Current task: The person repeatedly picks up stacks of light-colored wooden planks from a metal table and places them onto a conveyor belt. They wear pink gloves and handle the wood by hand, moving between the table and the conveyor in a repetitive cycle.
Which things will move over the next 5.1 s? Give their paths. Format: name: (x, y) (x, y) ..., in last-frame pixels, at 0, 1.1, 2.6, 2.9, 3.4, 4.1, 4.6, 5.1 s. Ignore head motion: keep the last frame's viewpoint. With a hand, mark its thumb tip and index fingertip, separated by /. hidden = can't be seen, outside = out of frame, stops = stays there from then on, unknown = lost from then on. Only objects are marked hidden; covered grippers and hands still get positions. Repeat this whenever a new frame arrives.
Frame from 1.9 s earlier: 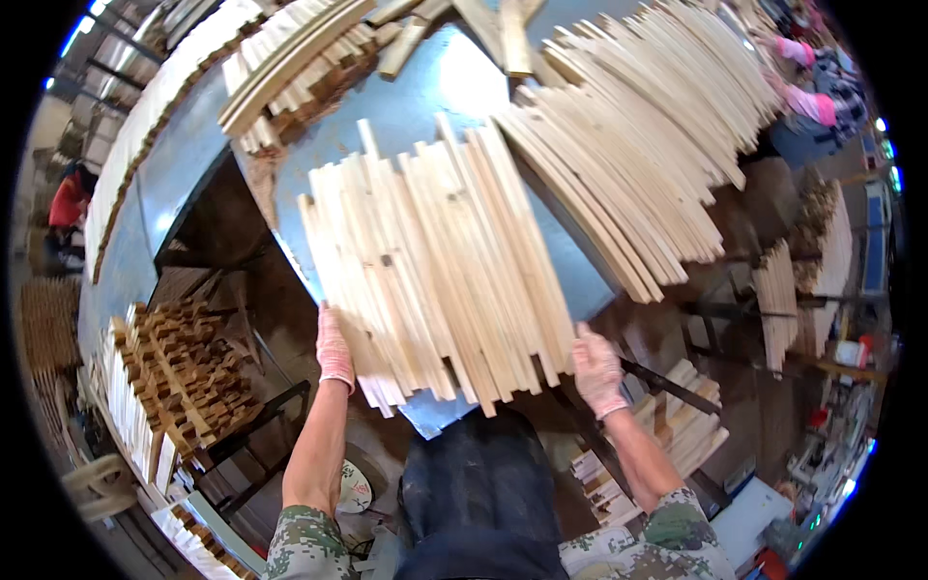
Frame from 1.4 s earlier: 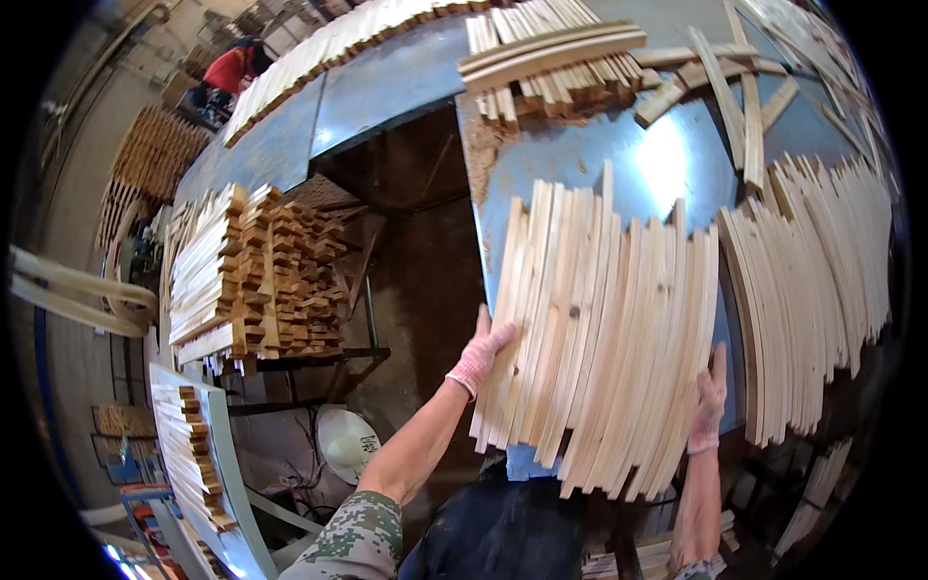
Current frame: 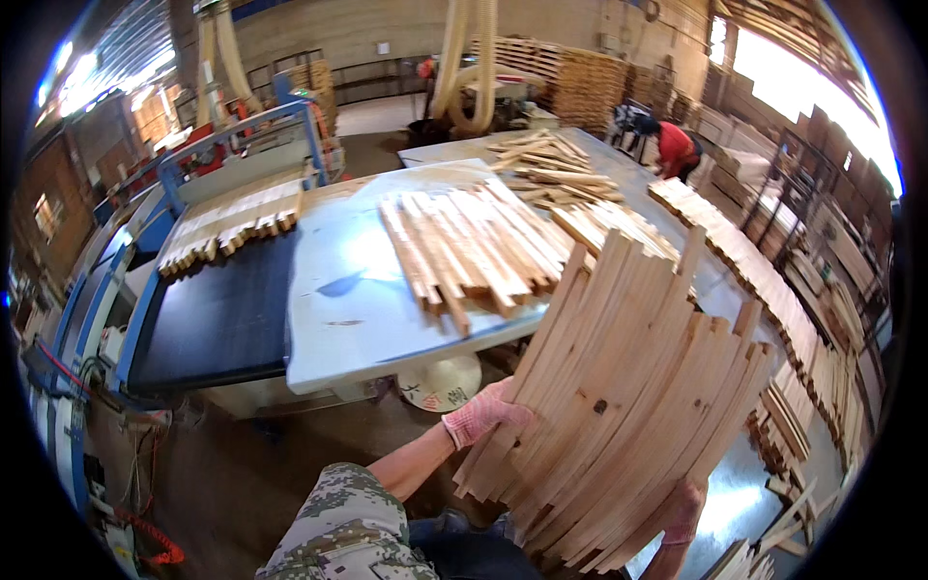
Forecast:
bundle of pale wooden planks: (624, 406) (331, 340) (333, 331) (331, 330) (324, 326) stops
left hand: (530, 419)/(541, 386) (270, 372)/(281, 378) (291, 350)/(292, 356) (296, 351)/(294, 359) (288, 345)/(282, 344) (289, 343)/(283, 346) (291, 344)/(283, 346) (300, 349)/(287, 349)
right hand: (682, 478)/(685, 458) (381, 315)/(387, 310) (400, 282)/(418, 290) (406, 283)/(423, 289) (402, 281)/(421, 287) (399, 280)/(417, 288) (404, 280)/(422, 287) (407, 281)/(426, 287)

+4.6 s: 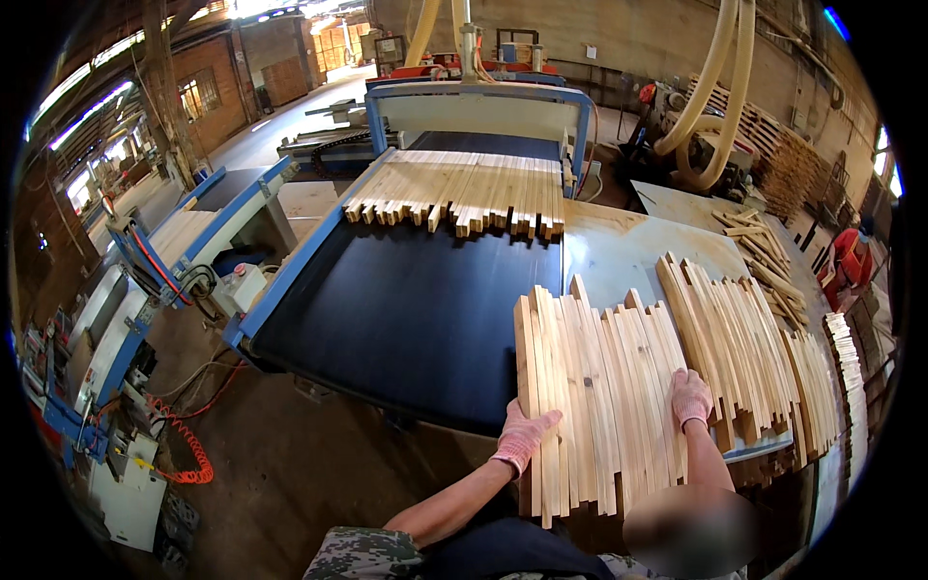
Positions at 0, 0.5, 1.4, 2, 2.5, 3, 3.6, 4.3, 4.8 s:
bundle of pale wooden planks: (602, 399) (602, 396) (452, 314) (332, 263) (403, 293) (403, 293) hidden hidden hidden
left hand: (560, 411)/(532, 398) (564, 416)/(530, 399) (429, 322)/(410, 306) (344, 299)/(335, 280) (482, 469)/(499, 477) outside/(627, 576) (737, 541)/(733, 538) (800, 526)/(794, 526) (831, 482)/(826, 472)
right hand: (683, 370)/(689, 380) (684, 372)/(690, 380) (556, 335)/(580, 347) (405, 295)/(419, 293) (467, 479)/(462, 475) outside outside outside (811, 521)/(803, 529)

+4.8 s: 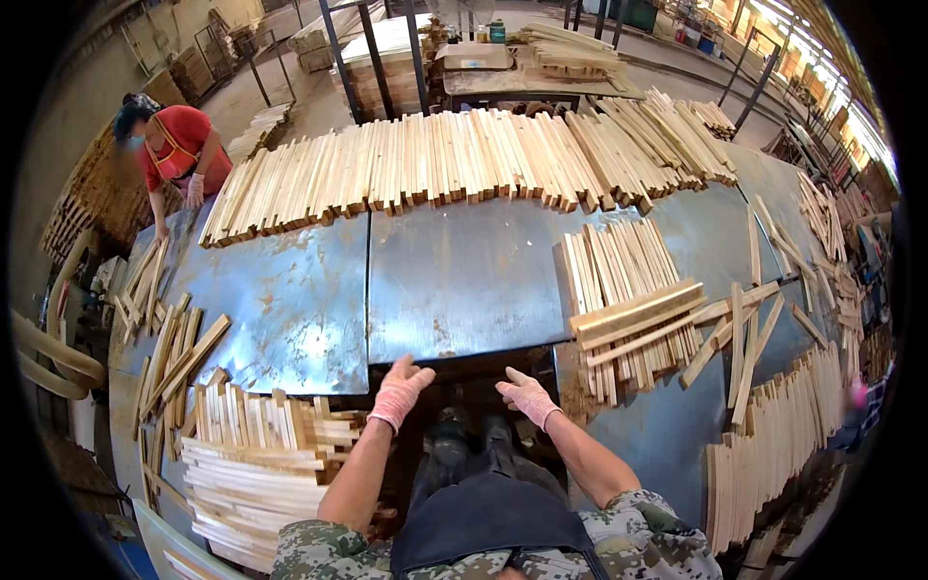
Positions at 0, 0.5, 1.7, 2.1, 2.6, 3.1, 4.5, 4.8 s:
bundle of pale wooden planks: (442, 157) (442, 157) (425, 161) (429, 174) (448, 278) (449, 295) (416, 314) (339, 365)
left hand: (433, 371)/(411, 355) (399, 235)/(369, 233) (396, 224)/(366, 215) (395, 246)/(370, 238) (406, 403)/(374, 386) (368, 336)/(347, 328) (358, 382)/(336, 367) (315, 465)/(284, 451)
right hand: (500, 385)/(510, 369) (477, 248)/(501, 225) (473, 206)/(502, 183) (478, 228)/(504, 206) (506, 374)/(542, 344) (530, 294)/(547, 274) (529, 311)/(523, 296) (461, 318)/(448, 296)

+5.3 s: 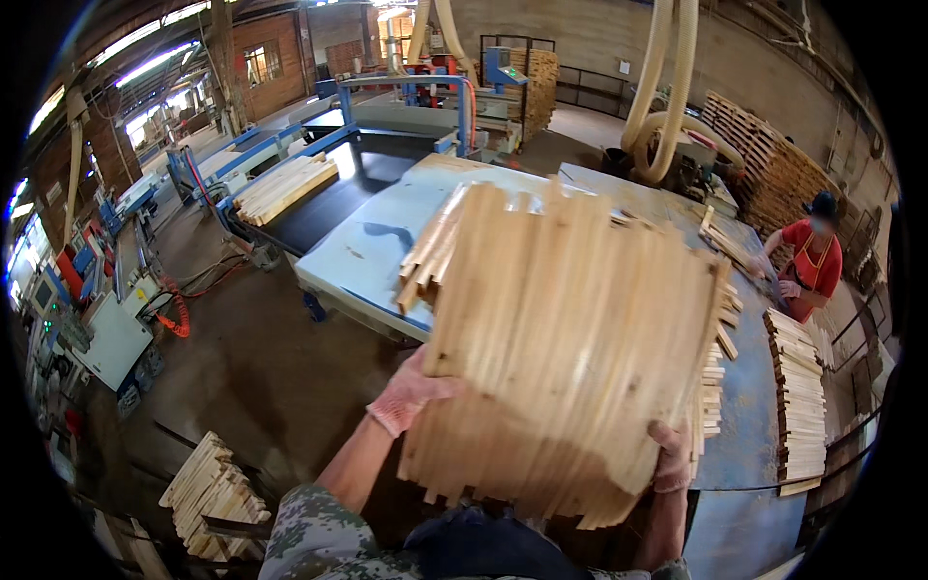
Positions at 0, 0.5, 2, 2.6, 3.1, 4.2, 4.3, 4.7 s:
bundle of pale wooden planks: (566, 348) (314, 316) (362, 232) (362, 229) (355, 225) stops
small bunch of wooden planks: hidden hidden (382, 225) (379, 227) (404, 238) stops
left hand: (463, 388)/(461, 350) (228, 358)/(227, 345) (305, 198)/(307, 191) (304, 210)/(306, 194) (301, 211)/(303, 197) (237, 186)/(232, 176) (235, 185)/(231, 175) (264, 285)/(269, 290)
right hand: (662, 424)/(663, 389) (371, 316)/(383, 291) (364, 207)/(379, 211) (363, 206)/(390, 202) (390, 214)/(418, 208) (363, 213)/(383, 210) (361, 212)/(380, 210) (349, 225)/(368, 220)

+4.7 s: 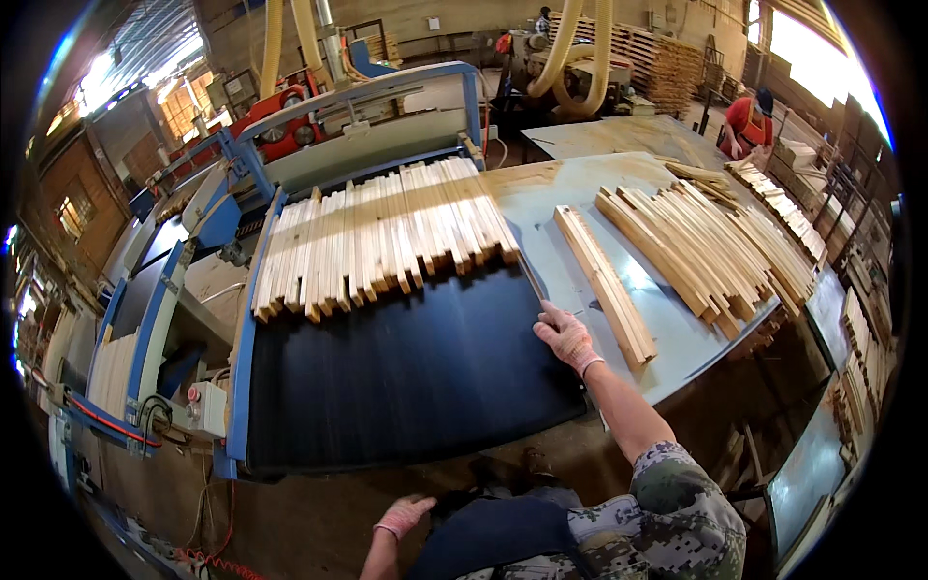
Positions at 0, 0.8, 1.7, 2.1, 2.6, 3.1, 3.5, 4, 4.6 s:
left hand: (431, 501)/(430, 498) (459, 491)/(457, 494) (614, 444)/(599, 447) (666, 453)/(651, 457) (734, 426)/(719, 429) (776, 517)/(767, 516) (797, 524)/(794, 513) (792, 537)/(794, 523) (794, 535)/(795, 523)
right hand: (537, 327)/(546, 303) (609, 531)/(609, 532) (679, 528)/(673, 531) (654, 557)/(643, 562) (724, 539)/(713, 547) unknown

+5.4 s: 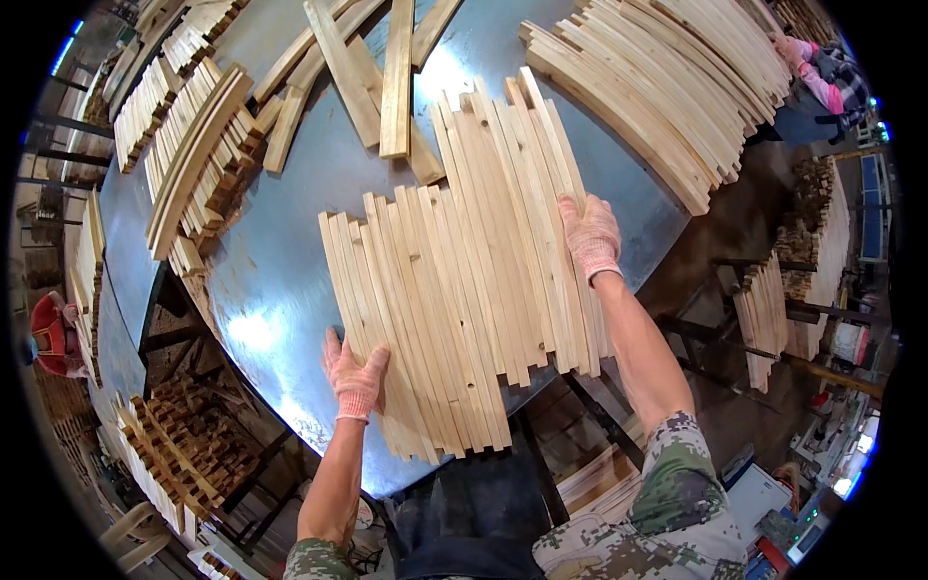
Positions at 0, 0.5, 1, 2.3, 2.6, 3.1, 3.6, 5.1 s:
bundle of staggered wooden planks: (471, 283) (433, 353) (407, 407) (389, 432) (390, 415) (403, 393) (422, 372) (390, 386)
left hand: (386, 350)/(348, 332) (376, 396)/(339, 368) (346, 426)/(318, 394) (359, 470)/(347, 461) (366, 466)/(362, 459) (352, 481)/(347, 471) (349, 483)/(350, 473) (376, 438)/(348, 433)
right hand: (570, 198)/(587, 207) (561, 324)/(577, 323) (518, 392)/(541, 362) (545, 398)/(534, 383) (535, 407)/(532, 415) (539, 422)/(518, 423) (501, 471)/(492, 471) (491, 319)/(516, 300)

